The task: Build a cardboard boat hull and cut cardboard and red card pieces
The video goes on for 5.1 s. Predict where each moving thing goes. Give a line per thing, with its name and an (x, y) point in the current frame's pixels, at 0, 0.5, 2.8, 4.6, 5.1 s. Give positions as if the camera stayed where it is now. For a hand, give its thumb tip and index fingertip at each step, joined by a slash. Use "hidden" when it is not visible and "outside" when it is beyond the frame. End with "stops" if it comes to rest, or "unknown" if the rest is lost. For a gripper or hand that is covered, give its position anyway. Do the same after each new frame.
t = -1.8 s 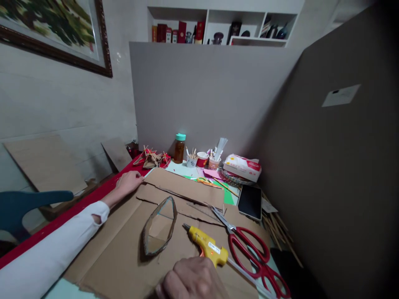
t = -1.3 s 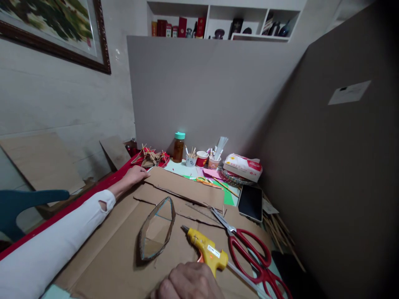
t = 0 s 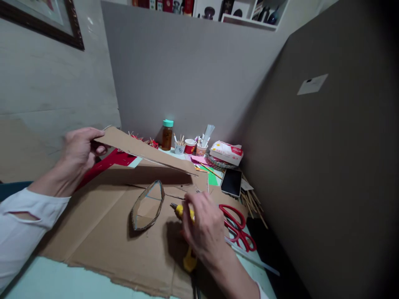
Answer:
cardboard boat hull: (148, 207) (148, 207) (156, 194) (138, 213) (138, 213)
long cardboard strip with red back: (147, 152) (169, 159) (180, 176) stops
left hand: (105, 133)/(100, 136) (106, 138)/(112, 145) (147, 182)/(144, 179) (145, 184)/(141, 188) (145, 184)/(141, 189)
right hand: (188, 205)/(183, 201) (212, 185)/(206, 177) (161, 217)/(158, 205) (238, 204)/(235, 209) (242, 199)/(241, 202)

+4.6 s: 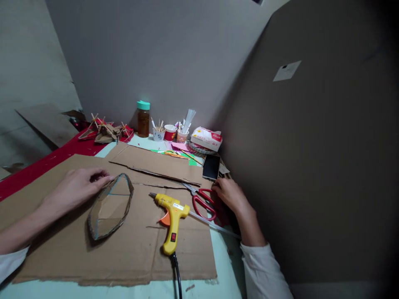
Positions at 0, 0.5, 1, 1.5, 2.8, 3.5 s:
cardboard boat hull: (111, 208) (111, 208) (111, 208) (126, 204) (126, 199) hidden
small cardboard piece: (208, 186) (214, 186) (214, 174) (162, 184) (148, 190) (102, 225)
left hand: (117, 176)/(113, 180) (117, 176)/(113, 182) (116, 173)/(113, 180) (115, 188)/(116, 190) (122, 177)/(124, 173) (107, 191)/(124, 188)
right hand: (216, 187)/(213, 191) (219, 182)/(218, 185) (227, 169)/(227, 176) (166, 194)/(173, 174) (159, 199)/(162, 177) (180, 189)/(174, 184)

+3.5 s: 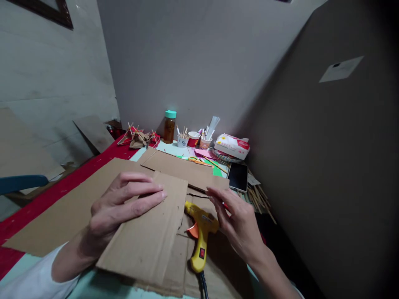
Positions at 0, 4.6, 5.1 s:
small cardboard piece: (148, 228) (155, 191) (156, 196)
left hand: (153, 196)/(167, 195) (168, 191)/(168, 181) (168, 197)/(172, 199)
right hand: (213, 199)/(205, 192) (188, 234)/(195, 245) (178, 244)/(185, 235)

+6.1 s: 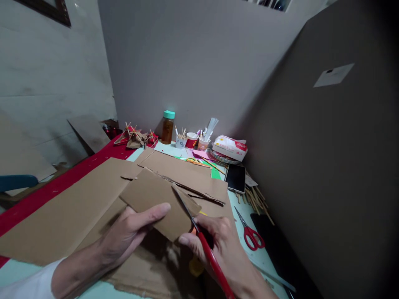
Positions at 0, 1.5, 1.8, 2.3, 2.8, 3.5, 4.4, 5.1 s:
small cardboard piece: (159, 203) (159, 219) (160, 222) (160, 226) (156, 220) (160, 237) (170, 240) (175, 246)
large red-handled scissors: (201, 238) (197, 242) (199, 245) (199, 247) (200, 242) (197, 247) (201, 255) (202, 252)
left hand: (169, 201)/(173, 200) (178, 217)/(185, 198) (181, 225)/(191, 207) (178, 226)/(189, 208) (170, 208)/(176, 190) (177, 233)/(185, 213) (186, 250)/(200, 223) (187, 255)/(192, 246)
right hand: (177, 236)/(201, 249) (173, 248)/(188, 231) (170, 262)/(185, 234) (171, 252)/(186, 252) (182, 247)/(185, 224) (171, 265)/(182, 247) (166, 278)/(188, 243) (170, 260)/(197, 251)

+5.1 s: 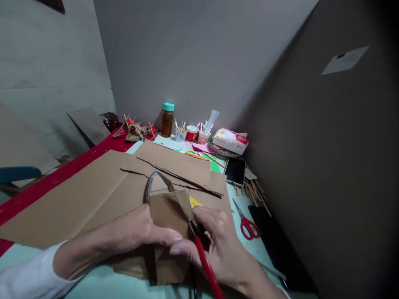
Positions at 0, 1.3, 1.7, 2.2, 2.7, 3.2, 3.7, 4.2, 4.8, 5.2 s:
small cardboard piece: (171, 233) (198, 171) (196, 174) (200, 184) (201, 192) (199, 201) (192, 195) (195, 193) (198, 196) (192, 194)
large red-handled scissors: (197, 239) (230, 190) (224, 186) (222, 203) (222, 204) (224, 204) (248, 190) (242, 184) (260, 176) (231, 182)
left hand: (182, 242)/(187, 233) (215, 154)/(210, 150) (211, 156)/(205, 153) (214, 171)/(209, 164) (214, 170)/(213, 165) (215, 178)/(213, 173) (204, 174)/(205, 172) (207, 176)/(209, 174) (210, 176)/(212, 177) (209, 177)/(211, 174)
right hand: (165, 245)/(192, 238) (214, 188)/(214, 197) (208, 189)/(217, 185) (202, 191)/(204, 197) (201, 191)/(203, 197) (204, 184)/(201, 198) (239, 168)/(226, 177) (222, 174)/(227, 169) (246, 162)/(243, 160) (218, 179)/(222, 167)

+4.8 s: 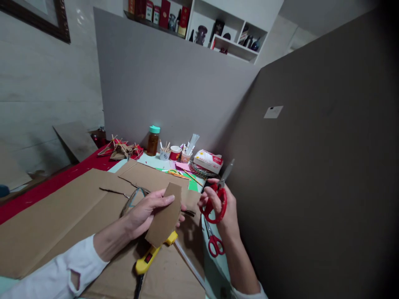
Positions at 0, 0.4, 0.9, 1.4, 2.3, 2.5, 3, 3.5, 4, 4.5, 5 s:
small cardboard piece: (165, 215) (161, 213) (157, 219) (168, 204) (152, 175) (152, 175) (152, 175) (151, 178) (155, 181) (157, 184) (156, 187)
large red-handled scissors: (216, 197) (196, 201) (185, 207) (199, 202) (176, 220) stops
left hand: (177, 197)/(180, 198) (176, 198)/(181, 194) (171, 204)/(173, 202) (173, 189)/(166, 194) (161, 178)/(156, 177) (162, 179)/(159, 177) (159, 177)/(160, 175) (161, 181)/(160, 182) (164, 185)/(165, 184) (160, 179)/(150, 182) (161, 181)/(147, 182)
right hand: (205, 185)/(207, 182) (184, 199)/(192, 188) (173, 210)/(182, 198) (188, 194)/(196, 190) (165, 216)/(164, 209) (166, 215)/(165, 209) (165, 215)/(162, 218) (165, 216)/(167, 226) (166, 214)/(171, 227) (163, 216)/(164, 218) (163, 216)/(171, 229)

